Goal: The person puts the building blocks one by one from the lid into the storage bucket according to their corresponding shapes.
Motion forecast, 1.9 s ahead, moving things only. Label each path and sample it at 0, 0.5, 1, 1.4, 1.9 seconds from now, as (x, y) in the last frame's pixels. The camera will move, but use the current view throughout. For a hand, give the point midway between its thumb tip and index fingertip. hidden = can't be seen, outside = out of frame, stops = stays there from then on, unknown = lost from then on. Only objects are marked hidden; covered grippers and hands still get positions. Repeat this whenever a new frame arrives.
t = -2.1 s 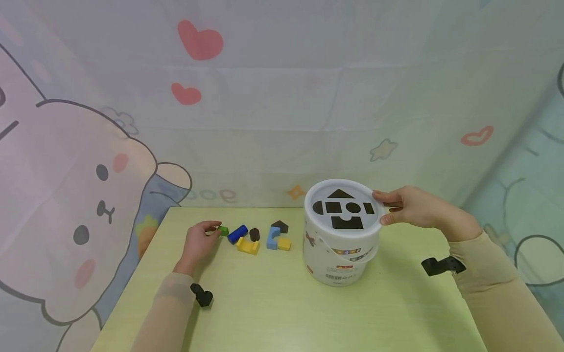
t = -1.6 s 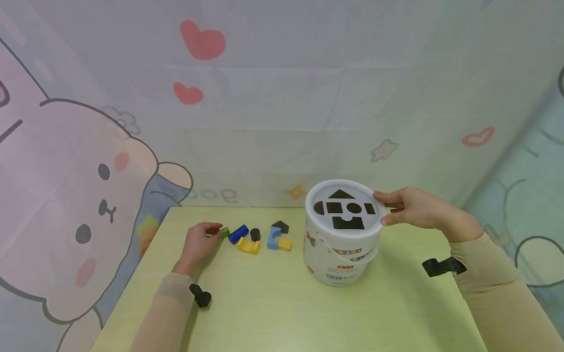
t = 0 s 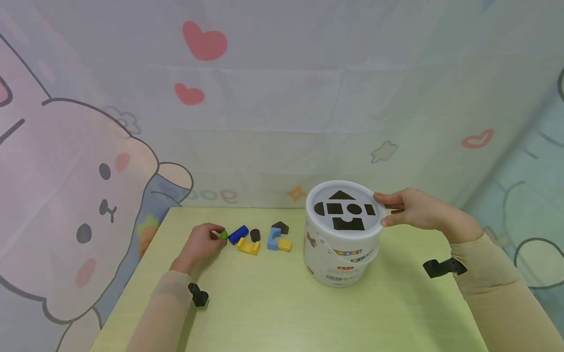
small green block: (223, 235) (222, 225) (239, 214) (262, 207) (298, 201)
left hand: (227, 232) (226, 224) (243, 213) (264, 207) (297, 202)

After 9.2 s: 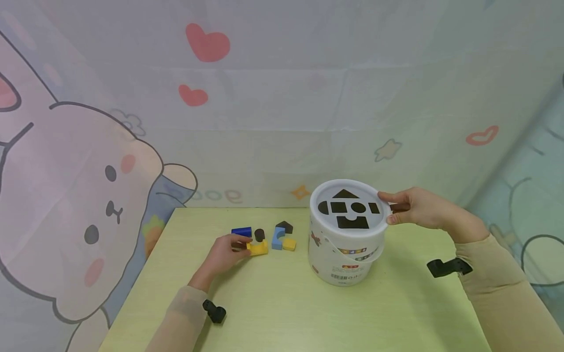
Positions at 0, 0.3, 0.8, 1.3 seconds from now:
yellow arch block: (257, 248) (259, 248) (260, 248) (265, 238)

